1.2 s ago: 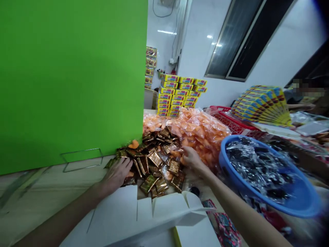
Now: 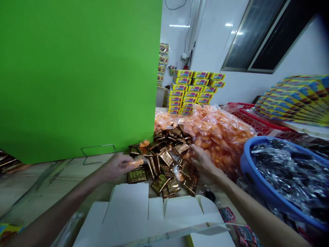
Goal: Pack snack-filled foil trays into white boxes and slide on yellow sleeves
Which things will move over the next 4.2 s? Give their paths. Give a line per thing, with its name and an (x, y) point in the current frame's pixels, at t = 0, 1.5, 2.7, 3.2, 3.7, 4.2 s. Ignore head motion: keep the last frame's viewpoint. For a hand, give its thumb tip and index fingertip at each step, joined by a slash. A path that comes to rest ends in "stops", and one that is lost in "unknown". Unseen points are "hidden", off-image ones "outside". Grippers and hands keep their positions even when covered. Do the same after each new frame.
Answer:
yellow printed box with white interior: (172, 237) (172, 237) (172, 237) outside outside (158, 230)
orange snack in clear wrapper: (136, 163) hidden outside outside hidden hidden
right hand: (191, 156)/(188, 154) outside unknown

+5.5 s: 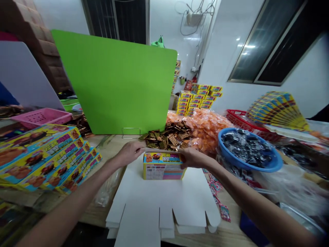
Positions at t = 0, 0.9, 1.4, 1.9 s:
left hand: (145, 152)/(145, 149) (157, 169)/(168, 163) (166, 162)/(171, 159) (168, 166)/(174, 162)
right hand: (184, 167)/(180, 161) (181, 175)/(179, 155) (271, 228)/(265, 229) (263, 233)/(258, 233)

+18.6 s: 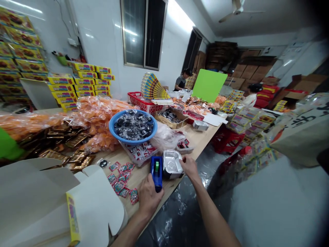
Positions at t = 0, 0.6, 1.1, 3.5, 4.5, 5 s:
silver foil tray: (173, 163) (175, 162) (174, 163) (140, 185) (125, 202) (128, 197)
red and green sachet: hidden hidden hidden (155, 159) (120, 210) (123, 206)
left hand: (160, 186)/(154, 179) (158, 189)/(152, 188) (158, 191)/(152, 190) (129, 180)/(132, 175) (112, 193)/(112, 187) (116, 189)/(118, 183)
right hand: (181, 160)/(181, 162) (183, 158)/(184, 159) (179, 155)/(180, 156) (158, 154)/(167, 160) (149, 151)/(148, 152) (150, 148)/(149, 149)

